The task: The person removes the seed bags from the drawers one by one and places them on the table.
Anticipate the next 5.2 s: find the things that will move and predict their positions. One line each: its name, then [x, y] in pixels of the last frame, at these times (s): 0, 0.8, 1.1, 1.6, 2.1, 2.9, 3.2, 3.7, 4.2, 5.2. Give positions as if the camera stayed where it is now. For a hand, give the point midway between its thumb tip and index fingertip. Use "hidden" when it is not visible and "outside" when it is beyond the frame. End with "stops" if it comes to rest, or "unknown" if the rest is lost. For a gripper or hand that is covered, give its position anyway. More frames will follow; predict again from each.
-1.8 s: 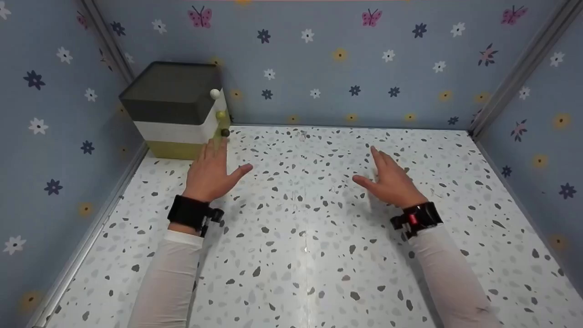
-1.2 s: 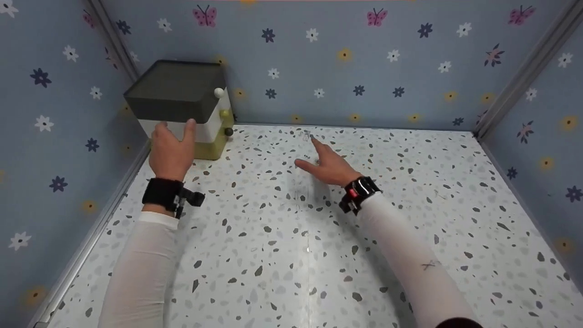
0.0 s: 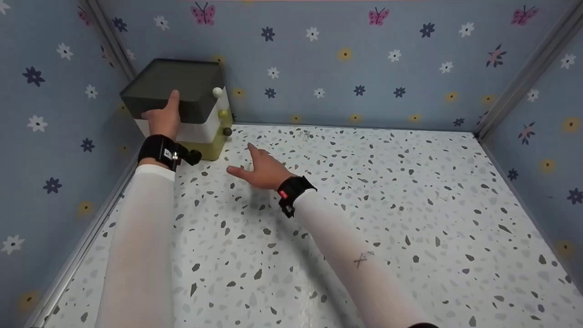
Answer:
small three-tier drawer cabinet: [180, 108] [183, 110] [189, 113] [205, 119] [222, 128] [228, 132] [232, 133] [253, 135] [259, 133] [299, 127]
dark green drawer with white knob: [211, 97] [212, 100] [214, 108] [222, 118] [229, 131] [230, 139] [234, 139] [253, 142] [259, 141] [300, 133]
left hand: [149, 99] [151, 102] [152, 104] [172, 113] [180, 116] [185, 113] [187, 119] [207, 121] [215, 119] [256, 109]
right hand: [233, 151] [233, 147] [239, 140] unknown

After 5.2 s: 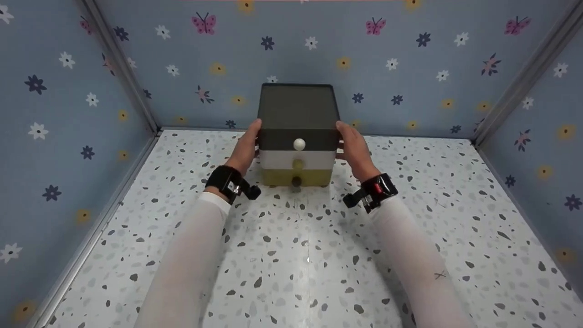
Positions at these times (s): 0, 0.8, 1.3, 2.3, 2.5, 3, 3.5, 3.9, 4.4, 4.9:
small three-tier drawer cabinet: [298, 134] [317, 130] [326, 127] [333, 123] stops
dark green drawer with white knob: [299, 140] [318, 134] [327, 131] [334, 127] stops
left hand: [256, 117] [277, 116] [284, 113] [292, 111] [292, 110] [292, 106] [292, 103] [294, 110] stops
right hand: [329, 122] [348, 118] [356, 116] [362, 111] [362, 111] [362, 109] [362, 109] [367, 112] [335, 119] [327, 123]

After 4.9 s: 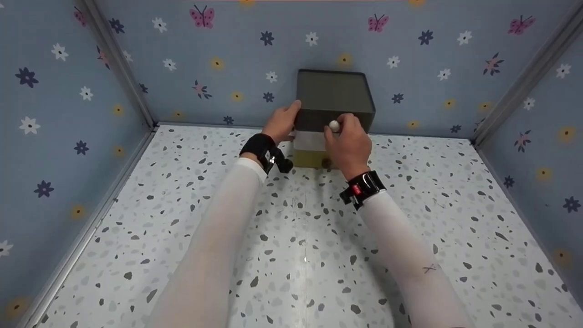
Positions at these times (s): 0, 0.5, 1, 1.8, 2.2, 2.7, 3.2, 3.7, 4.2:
dark green drawer with white knob: [334, 121] [334, 121] [335, 123] [336, 128] [336, 132] [337, 135] [336, 139] stops
right hand: [327, 121] [327, 122] [327, 124] [328, 134] [328, 141] [329, 147] [328, 153] [328, 157] [327, 160]

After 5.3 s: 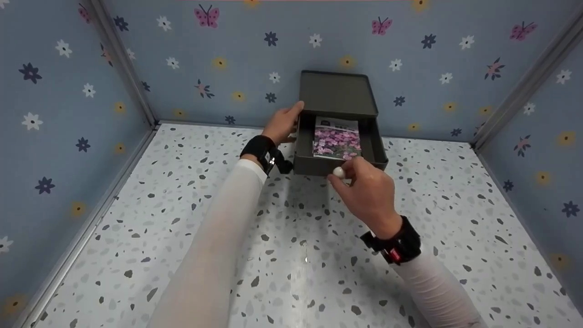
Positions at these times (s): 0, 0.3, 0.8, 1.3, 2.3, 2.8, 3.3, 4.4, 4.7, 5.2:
left hand: [292, 102] [291, 102] [292, 102] [288, 100] [313, 110] [314, 131] [316, 141] [321, 146] [321, 145] [318, 132]
right hand: [331, 169] [331, 171] [331, 176] [339, 168] [349, 139] [347, 139] [346, 145] [341, 146] [343, 146] [345, 142]

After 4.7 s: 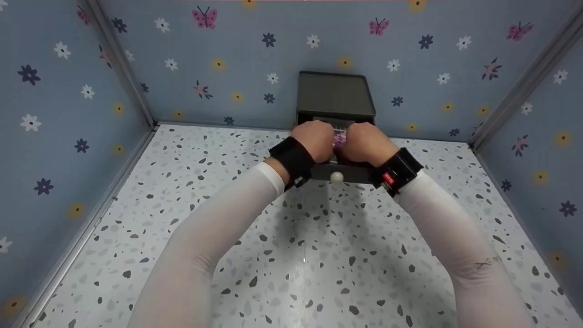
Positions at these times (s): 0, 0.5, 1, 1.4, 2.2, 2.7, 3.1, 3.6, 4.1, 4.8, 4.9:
seed bag with pink-purple flowers: [339, 140] [338, 138] [336, 138] [335, 137] [321, 142] [288, 146] [265, 150] [253, 160] [251, 174] [267, 183] [267, 183]
left hand: [319, 145] [315, 133] [312, 128] [310, 129] [300, 127] [265, 130] [243, 139] [233, 149] [234, 161] [248, 172] [249, 173]
right hand: [340, 147] [342, 143] [340, 141] [343, 140] [331, 137] [300, 143] [277, 146] [265, 154] [267, 169] [272, 176] [271, 178]

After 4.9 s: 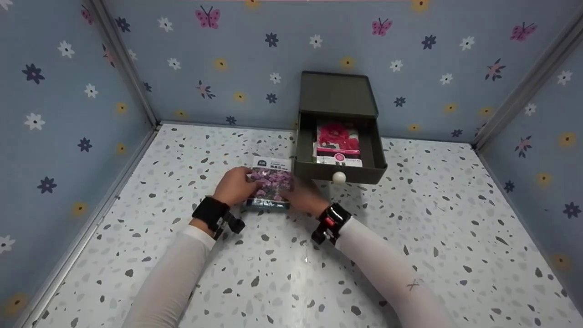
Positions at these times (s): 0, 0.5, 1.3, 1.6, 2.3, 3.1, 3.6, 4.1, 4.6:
left hand: [251, 172] [253, 173] [255, 174] [255, 175] [251, 172] [257, 152] [280, 139] [306, 132] [312, 138]
right hand: [274, 177] [278, 180] [279, 178] [278, 184] [278, 183] [263, 196] [304, 163] [340, 143] [347, 142]

